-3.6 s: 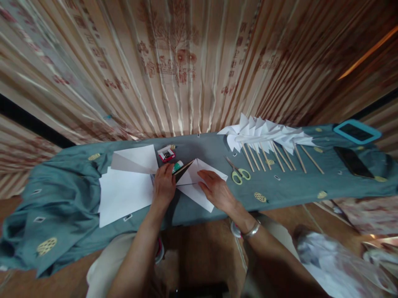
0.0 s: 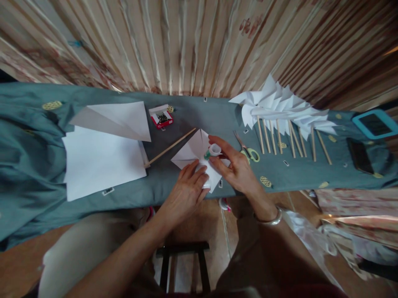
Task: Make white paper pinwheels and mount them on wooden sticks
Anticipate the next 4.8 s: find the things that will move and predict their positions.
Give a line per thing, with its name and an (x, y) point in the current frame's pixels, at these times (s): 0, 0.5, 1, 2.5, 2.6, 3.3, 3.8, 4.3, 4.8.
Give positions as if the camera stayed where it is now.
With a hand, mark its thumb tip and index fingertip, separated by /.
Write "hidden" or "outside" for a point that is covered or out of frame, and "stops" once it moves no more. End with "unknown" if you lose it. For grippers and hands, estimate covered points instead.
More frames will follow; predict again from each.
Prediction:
green and white glue stick: (211, 152) (212, 152) (210, 152) (210, 149) (209, 149) (219, 150) (232, 145) (213, 157) (211, 160)
white glue stick cap: (206, 185) hidden hidden hidden hidden hidden hidden (191, 167) (192, 167)
left hand: (207, 187)/(209, 179) (206, 188)/(209, 179) (207, 188)/(209, 179) (206, 189)/(209, 180) (206, 189)/(209, 180) (206, 189)/(208, 180) (206, 186)/(209, 177) (201, 174)/(198, 160) (199, 175)/(196, 161)
right hand: (212, 159)/(207, 138) (215, 157)/(208, 141) (212, 157)/(206, 143) (205, 151)/(210, 143) (205, 151)/(209, 143) (219, 154)/(221, 144) (239, 139)/(241, 142) (220, 151)/(219, 149) (220, 157)/(220, 152)

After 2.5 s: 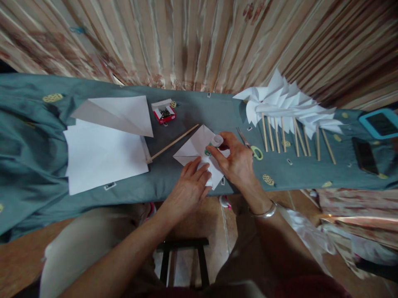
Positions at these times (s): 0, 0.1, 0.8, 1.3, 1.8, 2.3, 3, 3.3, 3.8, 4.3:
green and white glue stick: (213, 146) (213, 146) (223, 147) (236, 142) (216, 153) (214, 156) (200, 162) (178, 138) (173, 134) (171, 135)
white glue stick cap: hidden hidden hidden hidden (194, 163) (195, 163) (186, 168) (165, 143) (161, 140) (160, 140)
left hand: (208, 186)/(212, 177) (208, 186)/(211, 177) (208, 186)/(211, 177) (208, 183)/(211, 173) (204, 170)/(201, 156) (202, 171)/(199, 157) (193, 173)/(194, 162) (170, 147)/(170, 137) (163, 142)/(162, 131) (210, 191)/(210, 168)
right hand: (208, 148)/(213, 139) (209, 148)/(213, 139) (222, 150)/(224, 141) (244, 135)/(245, 139) (224, 147)/(222, 145) (224, 153)/(224, 149) (208, 158)/(207, 155) (211, 154)/(211, 146) (225, 180)/(216, 160) (219, 183)/(215, 166)

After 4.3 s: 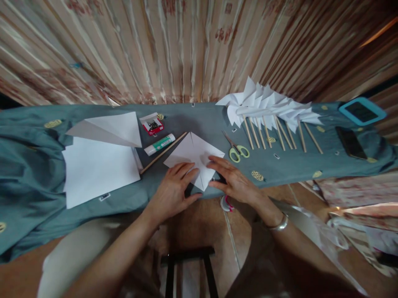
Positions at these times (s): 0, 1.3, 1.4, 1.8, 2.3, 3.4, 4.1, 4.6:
left hand: (201, 192)/(199, 170) (196, 190)/(204, 179) (196, 190)/(205, 176) (197, 190)/(209, 169) (196, 188)/(209, 164) (195, 177)/(203, 159) (197, 175)/(203, 157) (180, 180)/(182, 161)
right hand: (209, 184)/(204, 168) (207, 168)/(207, 167) (207, 169)/(207, 168) (208, 167)/(208, 171) (209, 167)/(207, 170) (206, 172)/(201, 170) (210, 169)/(204, 167) (217, 160)/(211, 148)

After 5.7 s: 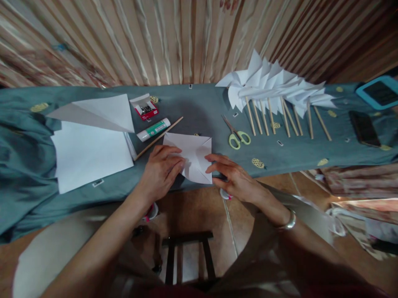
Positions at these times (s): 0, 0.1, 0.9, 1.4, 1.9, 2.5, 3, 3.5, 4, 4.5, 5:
white paper pinwheel sheet: (192, 156) (191, 156) (191, 156) (190, 156) (190, 157) (190, 157) (190, 157) (191, 154) (187, 154) (188, 164) (198, 166)
left hand: (182, 162)/(186, 163) (183, 163)/(186, 164) (185, 163)/(189, 163) (182, 161)/(187, 161) (182, 160)/(188, 161) (188, 164)/(190, 161) (192, 164)/(191, 163) (190, 156)/(190, 162) (177, 151)/(180, 149) (171, 160)/(172, 154) (185, 153)/(186, 142)
right hand: (215, 178)/(206, 175) (214, 175)/(206, 174) (203, 163)/(201, 165) (200, 162)/(195, 159) (199, 161)/(194, 158) (198, 160)/(194, 157) (197, 162)/(192, 161) (195, 165)/(190, 163) (206, 144)/(200, 135) (215, 151)/(209, 150) (229, 162)/(226, 156)

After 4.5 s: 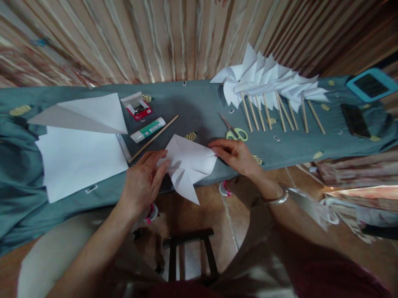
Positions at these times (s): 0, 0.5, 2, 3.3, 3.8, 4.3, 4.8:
white paper pinwheel sheet: (185, 164) (196, 165) (204, 162) (193, 165) stops
left hand: (168, 161)/(169, 155) (183, 153)/(183, 142) (183, 164)/(155, 135) (179, 166)/(164, 133) (181, 168)/(177, 140) (179, 170)/(180, 144) (180, 171)/(182, 146)
right hand: (213, 150)/(207, 148) (228, 161)/(224, 154) (237, 179)/(231, 172) (214, 173)/(209, 169) (213, 173)/(205, 173) (207, 170)/(204, 168) (204, 167)/(202, 167)

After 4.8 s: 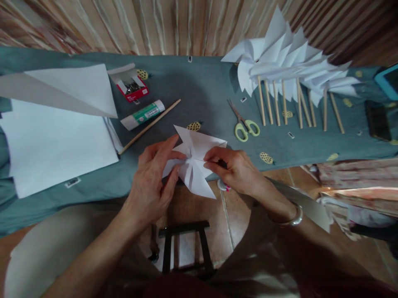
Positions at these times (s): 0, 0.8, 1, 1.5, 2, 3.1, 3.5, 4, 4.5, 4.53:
white paper pinwheel sheet: (194, 160) (195, 160) (195, 159) (197, 160) (199, 159) (198, 156) (202, 152) (192, 163) stops
left hand: (179, 168)/(183, 137) (181, 170)/(189, 140) (188, 174)/(199, 147) (191, 172)/(201, 148) (197, 167)/(204, 148) (192, 168)/(198, 147) (183, 164)/(180, 136) (169, 146)/(162, 113) (183, 170)/(192, 144) (183, 170)/(192, 143)
right hand: (207, 164)/(205, 164) (205, 163)/(205, 163) (204, 162)/(204, 162) (204, 162)/(204, 163) (202, 163)/(206, 162) (207, 136)/(203, 134) (229, 142)/(224, 137) (224, 175)/(215, 169) (221, 179)/(205, 176) (221, 179)/(205, 175)

